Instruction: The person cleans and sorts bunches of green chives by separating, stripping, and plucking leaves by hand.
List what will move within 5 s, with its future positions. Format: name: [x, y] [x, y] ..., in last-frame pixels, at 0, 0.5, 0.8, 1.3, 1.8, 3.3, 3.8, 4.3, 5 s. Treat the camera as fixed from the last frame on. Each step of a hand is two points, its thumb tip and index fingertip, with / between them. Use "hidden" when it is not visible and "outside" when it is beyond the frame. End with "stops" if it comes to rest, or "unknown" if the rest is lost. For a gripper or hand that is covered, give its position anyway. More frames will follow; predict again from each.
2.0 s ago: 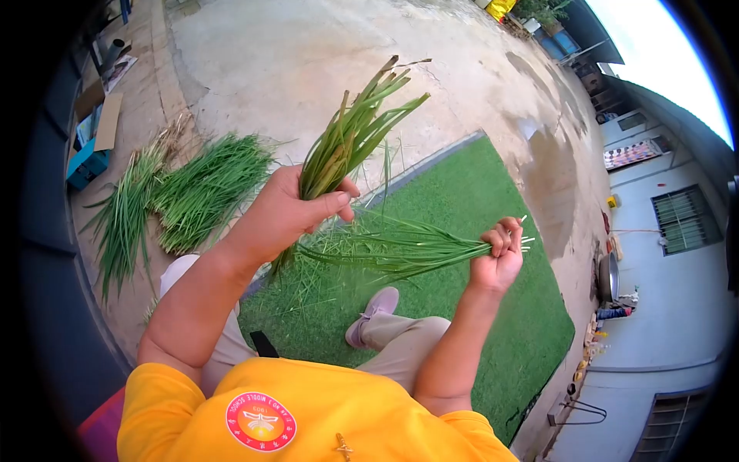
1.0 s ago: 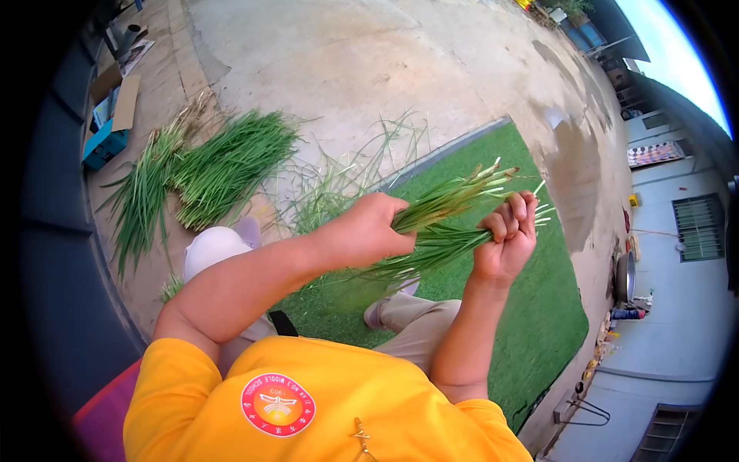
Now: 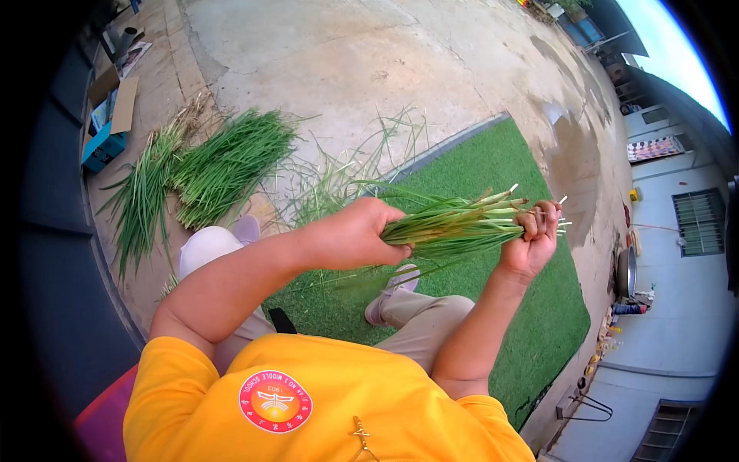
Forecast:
bunch of untrimmed chives: [416, 228] [343, 137] [349, 167] [364, 190] [337, 169] [274, 122] [230, 134] [311, 143] [352, 181]
bunch of cleaned green chives: [491, 237] [474, 233] [450, 235] [440, 231] [467, 233] [489, 237] [485, 238] [472, 223] [426, 235]
left hand: [404, 261]/[406, 253] [359, 164]/[357, 167] [367, 190]/[373, 186] [382, 208]/[384, 206] [353, 185]/[350, 189] [296, 121]/[298, 117] [234, 90]/[242, 81] [331, 149]/[345, 147] [370, 203]/[373, 200]
right hand: [560, 212]/[559, 210] [554, 209]/[549, 204] [489, 177]/[473, 175] [451, 181]/[449, 184] [514, 196]/[512, 195] [548, 210]/[539, 208] [545, 208]/[536, 207] [529, 200]/[515, 200] [449, 182]/[442, 183]

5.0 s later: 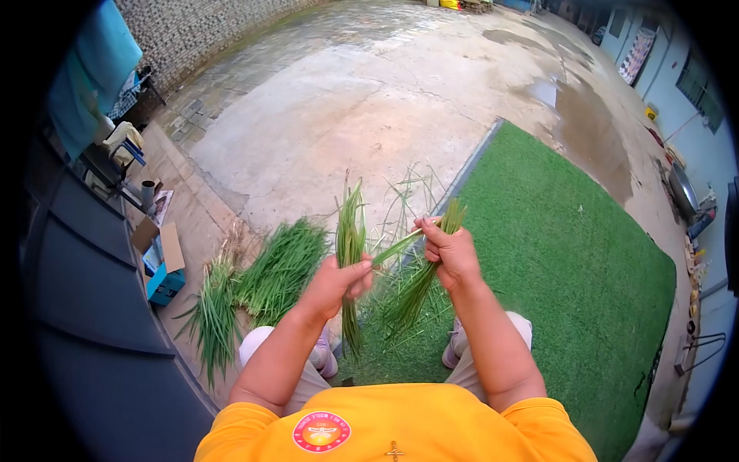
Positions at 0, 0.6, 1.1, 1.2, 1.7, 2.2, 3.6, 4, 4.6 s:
bunch of untrimmed chives: [350, 254] [313, 245] [299, 241] [303, 244] [347, 256] [298, 238] [348, 256] [354, 263] [348, 263]
bunch of cleaned green chives: [427, 271] [469, 248] [468, 252] [467, 252] [435, 262] [533, 232] [440, 264] [445, 264] [463, 222]
left hand: [368, 265]/[374, 262] [330, 241]/[333, 240] [313, 230]/[317, 233] [316, 231]/[321, 236] [365, 258]/[368, 264] [316, 239]/[317, 244] [369, 265]/[368, 264] [370, 277]/[369, 279] [363, 280]/[361, 278]
right hand: [424, 220]/[422, 224] [524, 188]/[511, 188] [502, 192]/[490, 194] [493, 194]/[483, 195] [421, 218]/[416, 210] [582, 207]/[573, 200] [429, 219]/[425, 216] [411, 237]/[412, 237] [446, 220]/[450, 214]

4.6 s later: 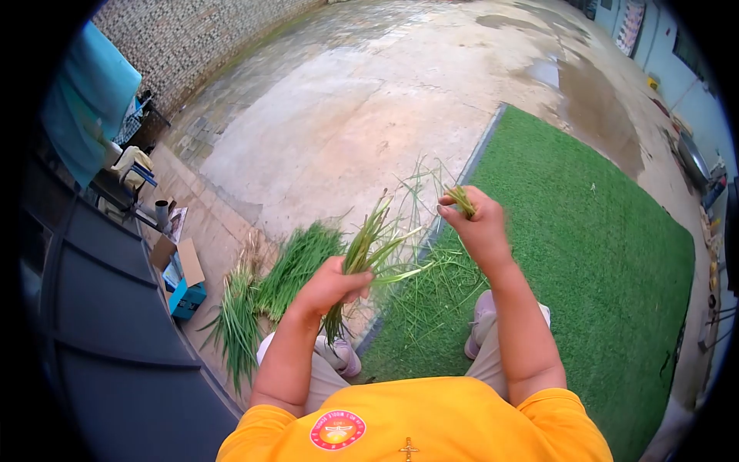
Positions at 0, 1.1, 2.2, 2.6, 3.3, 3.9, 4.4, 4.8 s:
bunch of untrimmed chives: [356, 261] [354, 262] [339, 252] [345, 257] [327, 246] [320, 240] [344, 248] [329, 252]
bunch of cleaned green chives: [465, 210] [461, 241] [419, 233] [437, 248] [454, 246] [454, 251] [414, 271] [444, 256]
left hand: [372, 276]/[370, 275] [369, 277]/[370, 275] [358, 258]/[354, 255] [365, 262]/[366, 256] [348, 248]/[350, 245] [344, 249]/[341, 245] [366, 257]/[368, 253] [345, 242]/[348, 240]
right hand: [448, 209]/[452, 202] [448, 199]/[446, 204] [399, 235]/[401, 228] [421, 212]/[421, 216] [424, 222]/[427, 214] [452, 197]/[451, 202] [405, 224]/[406, 224] [445, 199]/[443, 205]

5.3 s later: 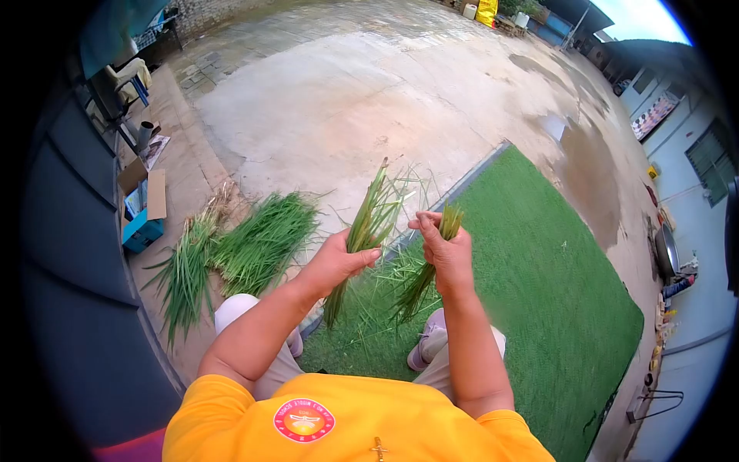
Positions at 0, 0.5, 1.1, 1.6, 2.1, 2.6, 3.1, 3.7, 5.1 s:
bunch of untrimmed chives: [359, 238] [367, 244] [349, 239] [256, 209] [336, 214] [378, 233] [365, 230] [327, 223] [354, 224]
bunch of cleaned green chives: [430, 266] [414, 272] [449, 261] [500, 258] [459, 270] [434, 288] [425, 287] [469, 275] [452, 260]
left hand: [379, 253]/[378, 246] [382, 253]/[387, 261] [366, 249]/[363, 258] [272, 187]/[277, 185] [362, 221]/[366, 216] [396, 254]/[394, 252] [387, 243]/[387, 244] [344, 209]/[355, 207] [369, 210]/[372, 216]
right hand: [424, 221]/[422, 215] [426, 221]/[423, 216] [475, 210]/[466, 206] [559, 226]/[552, 218] [488, 220]/[477, 219] [422, 247]/[414, 250] [401, 261]/[398, 262] [476, 227]/[465, 236] [458, 208]/[454, 208]

